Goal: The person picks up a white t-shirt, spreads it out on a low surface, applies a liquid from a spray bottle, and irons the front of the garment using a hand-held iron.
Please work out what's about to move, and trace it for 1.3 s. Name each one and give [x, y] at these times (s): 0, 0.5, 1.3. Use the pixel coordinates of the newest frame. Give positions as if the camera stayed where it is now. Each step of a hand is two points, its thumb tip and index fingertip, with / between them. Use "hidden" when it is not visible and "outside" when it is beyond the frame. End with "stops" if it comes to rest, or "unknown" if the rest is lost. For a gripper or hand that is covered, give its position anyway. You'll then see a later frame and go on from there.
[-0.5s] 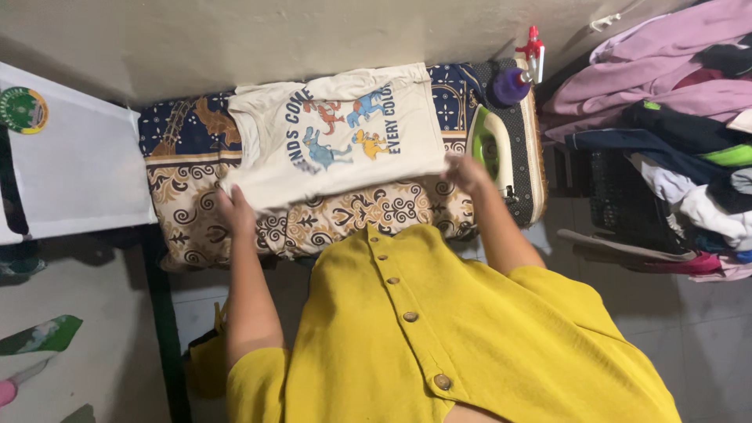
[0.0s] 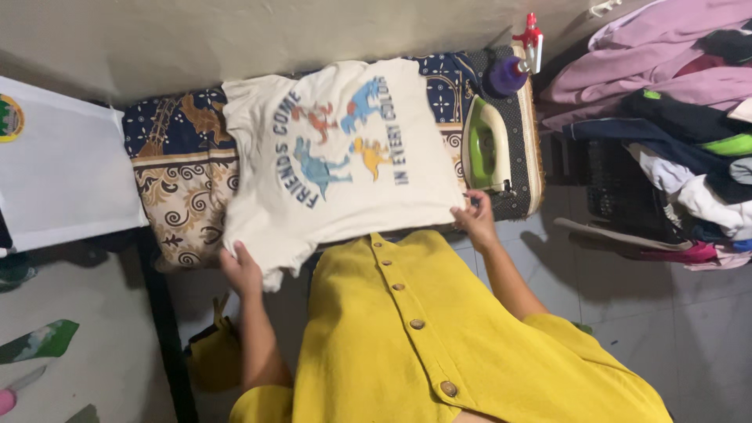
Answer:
white dinosaur print t-shirt: [338, 156] [335, 180] [343, 166]
left hand: [237, 240]/[237, 243] [257, 266]/[235, 268] [261, 114]/[235, 109]
right hand: [454, 208]/[468, 191] [447, 230]/[461, 217] [405, 75]/[418, 79]

